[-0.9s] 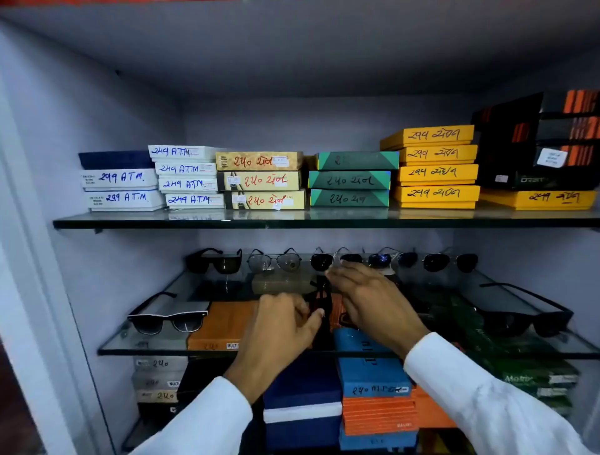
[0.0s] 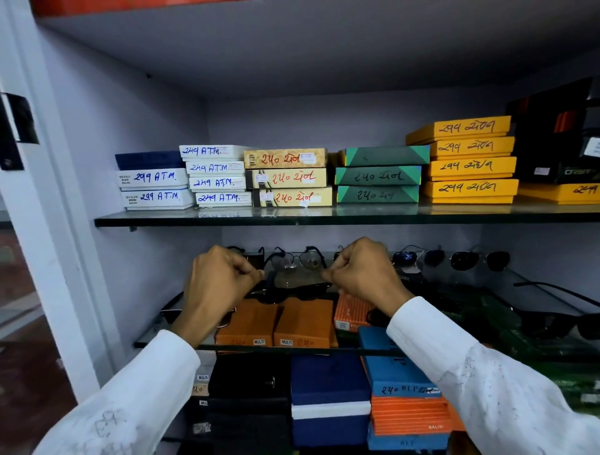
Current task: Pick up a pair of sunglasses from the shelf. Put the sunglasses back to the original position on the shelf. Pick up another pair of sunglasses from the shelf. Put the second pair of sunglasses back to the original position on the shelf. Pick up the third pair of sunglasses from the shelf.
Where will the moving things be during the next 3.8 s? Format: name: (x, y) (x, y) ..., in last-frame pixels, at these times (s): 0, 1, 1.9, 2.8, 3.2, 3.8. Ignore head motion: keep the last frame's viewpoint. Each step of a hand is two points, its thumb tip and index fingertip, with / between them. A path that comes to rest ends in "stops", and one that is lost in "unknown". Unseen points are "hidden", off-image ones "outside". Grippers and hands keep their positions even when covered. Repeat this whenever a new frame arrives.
brown-tinted sunglasses: (286, 292) (266, 313) stops
brown-tinted sunglasses: hidden (382, 293) (386, 284) (368, 316) stops
black sunglasses: hidden hidden hidden (379, 285) (392, 285) (434, 270)
left hand: (263, 268)/(258, 275) (353, 288)/(333, 292) (381, 294)/(372, 299) (345, 299)/(334, 291) (366, 282)/(350, 282) (423, 263)/(414, 265)
right hand: (323, 274)/(332, 279) (399, 276)/(392, 273) (408, 279)/(396, 273) (397, 299)/(406, 301) (422, 290)/(433, 275) (457, 265)/(450, 254)

